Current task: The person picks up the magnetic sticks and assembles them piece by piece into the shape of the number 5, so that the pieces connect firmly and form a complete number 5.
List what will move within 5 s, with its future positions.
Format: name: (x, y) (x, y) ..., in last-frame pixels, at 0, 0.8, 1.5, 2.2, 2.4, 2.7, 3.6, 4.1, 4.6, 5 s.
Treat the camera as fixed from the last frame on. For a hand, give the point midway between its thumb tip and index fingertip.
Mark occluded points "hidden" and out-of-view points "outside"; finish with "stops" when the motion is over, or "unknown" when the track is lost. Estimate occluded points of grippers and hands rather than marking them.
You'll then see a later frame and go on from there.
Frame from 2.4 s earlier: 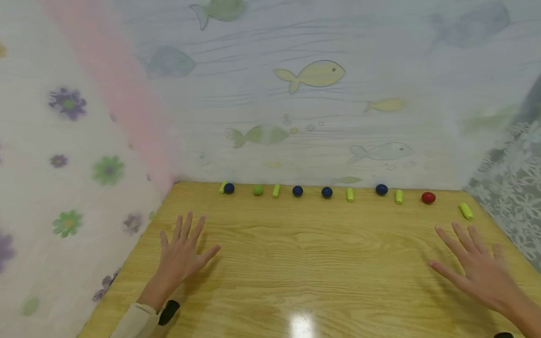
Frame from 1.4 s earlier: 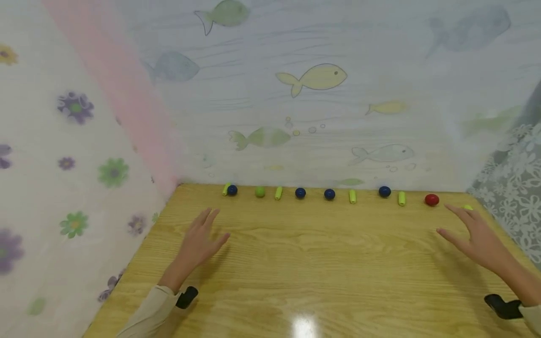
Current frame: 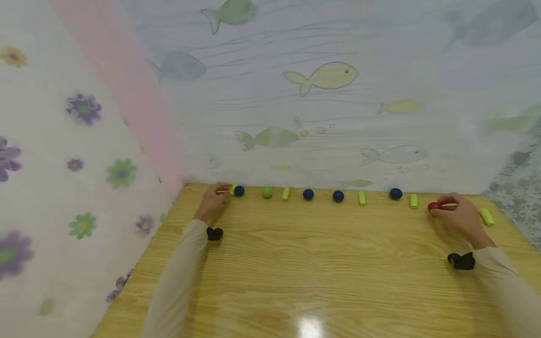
red magnetic ball: (434, 207) (385, 246) (354, 266) (350, 267) (350, 267) (349, 266) stops
yellow-green magnetic stick: (232, 190) (226, 191) (226, 213) (268, 243) (285, 252) (300, 260) (330, 264) stops
left hand: (228, 190) (225, 196) (221, 213) (263, 243) (279, 252) (294, 259) (324, 263) (315, 256) (264, 223) (239, 204)
right hand: (431, 207) (382, 244) (350, 264) (346, 265) (346, 265) (344, 265) stops

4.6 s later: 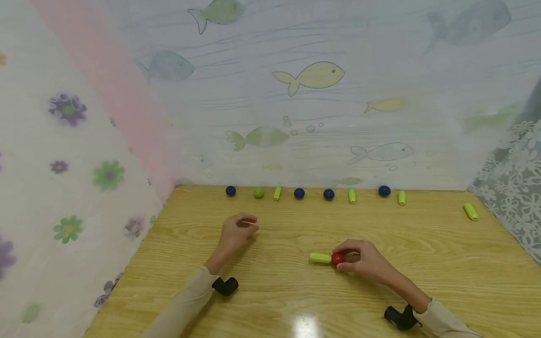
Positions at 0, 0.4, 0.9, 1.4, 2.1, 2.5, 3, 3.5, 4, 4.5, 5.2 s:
dark blue magnetic ball: (231, 191) (231, 191) (230, 191) (232, 192) (238, 195) (247, 203) (262, 221) (277, 241) (295, 253) (303, 260) (302, 260)
left hand: (256, 223) (231, 204) (226, 190) (233, 191) (238, 195) (247, 203) (261, 220) (277, 240) (295, 252) (302, 258) (286, 241)

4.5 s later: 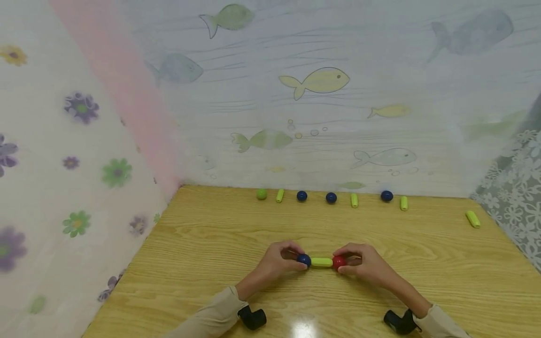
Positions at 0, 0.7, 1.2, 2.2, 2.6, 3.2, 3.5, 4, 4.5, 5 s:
yellow-green magnetic stick: (280, 195) (280, 195) (280, 195) (282, 194) (284, 193) (289, 198) (288, 212) (284, 232) (287, 257) (294, 268)
left hand: (304, 260) (288, 242) (276, 218) (282, 197) (284, 194) (286, 197) (285, 209) (281, 229) (285, 252) (292, 266)

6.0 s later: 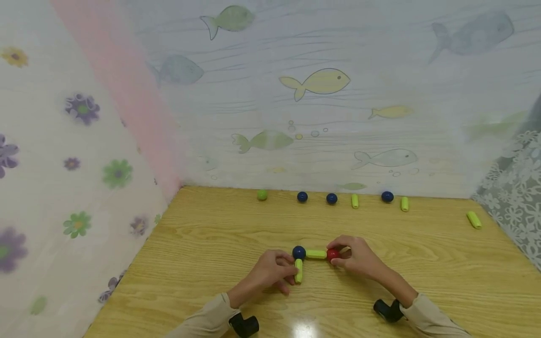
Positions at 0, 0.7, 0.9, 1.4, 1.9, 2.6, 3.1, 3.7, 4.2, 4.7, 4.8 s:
green magnetic ball: (262, 195) (262, 195) (262, 195) (262, 195) (262, 193) (265, 207) (270, 231) (276, 264) (291, 289) (296, 285) (297, 285)
left hand: (295, 266) (266, 226) (258, 214) (256, 200) (262, 193) (265, 205) (270, 231) (277, 263) (291, 287) (296, 285) (297, 284)

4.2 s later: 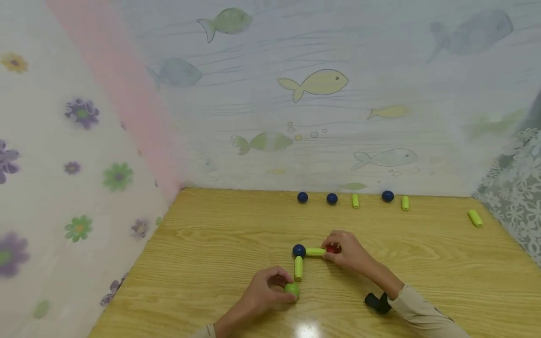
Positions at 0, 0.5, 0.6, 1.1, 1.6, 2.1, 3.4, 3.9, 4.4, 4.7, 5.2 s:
yellow-green magnetic stick: (475, 218) (475, 218) (475, 218) (475, 218) (475, 218) (475, 218) (475, 218) (474, 217) (474, 217) (473, 216) (463, 225)
left hand: (292, 288) (297, 286) (297, 285) (299, 285) (298, 285) (298, 281) (301, 256) stops
right hand: (319, 253) (319, 253) (319, 253) (319, 253) (320, 252) (320, 252) (393, 226) (455, 216) (475, 216) (471, 219) (465, 226)

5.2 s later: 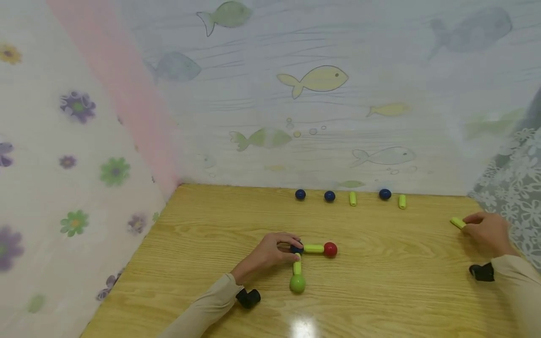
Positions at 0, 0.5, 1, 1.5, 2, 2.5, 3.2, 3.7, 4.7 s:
yellow-green magnetic stick: (459, 223) (441, 231) (410, 242) (374, 257) (347, 274) (324, 283) (315, 285) stops
right hand: (461, 225) (439, 232) (407, 243) (372, 256) (346, 271) (323, 282) (315, 285) stops

